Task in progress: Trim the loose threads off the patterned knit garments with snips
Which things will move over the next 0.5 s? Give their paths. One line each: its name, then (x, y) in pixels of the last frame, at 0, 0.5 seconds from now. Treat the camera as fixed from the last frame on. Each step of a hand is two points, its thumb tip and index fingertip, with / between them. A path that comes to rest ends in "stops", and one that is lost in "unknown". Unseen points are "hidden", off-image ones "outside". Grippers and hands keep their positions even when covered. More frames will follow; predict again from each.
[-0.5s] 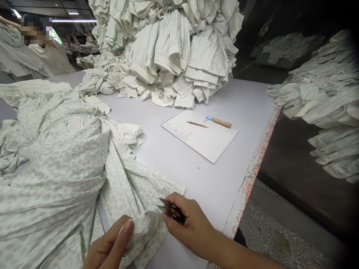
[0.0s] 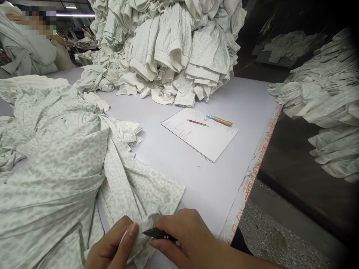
black thread snips: (159, 235) (194, 188)
right hand: (152, 247)/(163, 243) (184, 191)/(190, 199)

